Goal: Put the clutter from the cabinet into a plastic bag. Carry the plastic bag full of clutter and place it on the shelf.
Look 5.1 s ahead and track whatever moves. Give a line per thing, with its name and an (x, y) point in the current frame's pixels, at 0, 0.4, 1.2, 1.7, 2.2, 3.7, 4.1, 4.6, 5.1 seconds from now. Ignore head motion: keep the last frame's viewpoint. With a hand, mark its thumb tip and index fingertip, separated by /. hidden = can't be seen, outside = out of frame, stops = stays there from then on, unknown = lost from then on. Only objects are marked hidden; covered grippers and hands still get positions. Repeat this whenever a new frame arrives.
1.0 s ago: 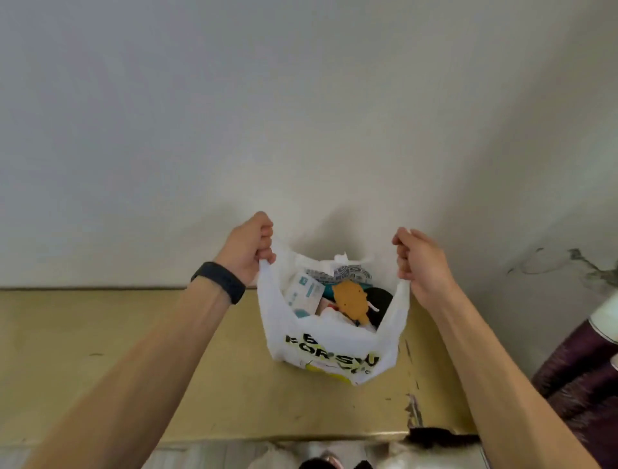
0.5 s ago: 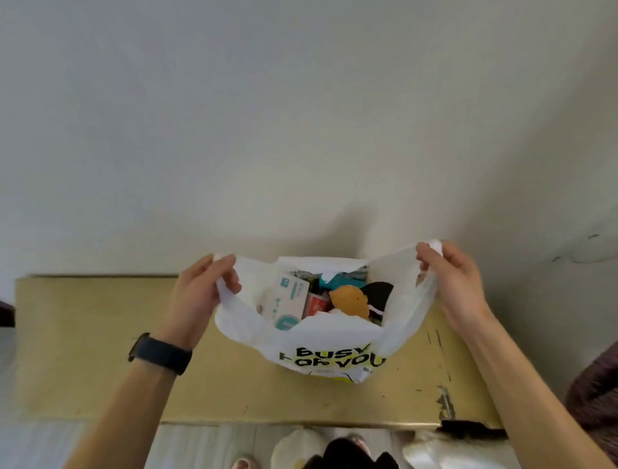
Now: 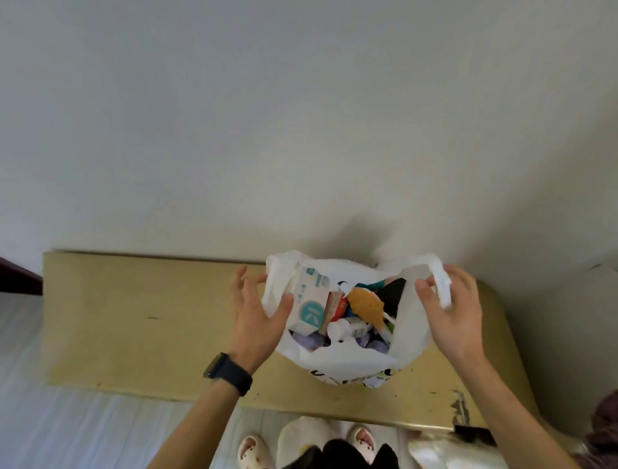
white plastic bag full of clutter: (346, 319) (354, 324) outside outside outside outside outside outside outside
left hand: (289, 295)/(276, 284) (270, 282)/(272, 295) outside unknown
right hand: (419, 279)/(422, 280) (427, 275)/(434, 303) outside outside outside outside outside outside outside

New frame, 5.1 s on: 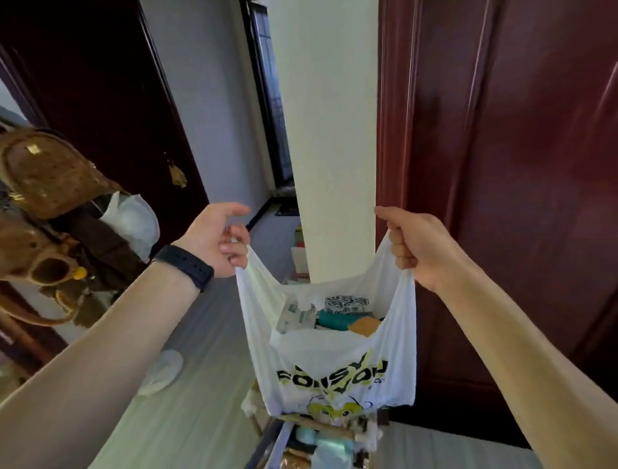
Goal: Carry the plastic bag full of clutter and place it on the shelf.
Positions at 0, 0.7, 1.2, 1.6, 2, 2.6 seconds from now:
white plastic bag full of clutter: (331, 343) (273, 297) (282, 320) (295, 323) (310, 338) (309, 341)
left hand: (254, 215)/(241, 226) (263, 204)/(255, 208) (266, 246)/(264, 256) (262, 314)/(248, 275) (299, 324)/(310, 313) (299, 343)/(310, 317)
right hand: (375, 213)/(400, 225) (323, 210)/(334, 219) (344, 265)/(359, 280) (348, 316)/(374, 311) (333, 334)/(332, 321) (311, 342)/(324, 317)

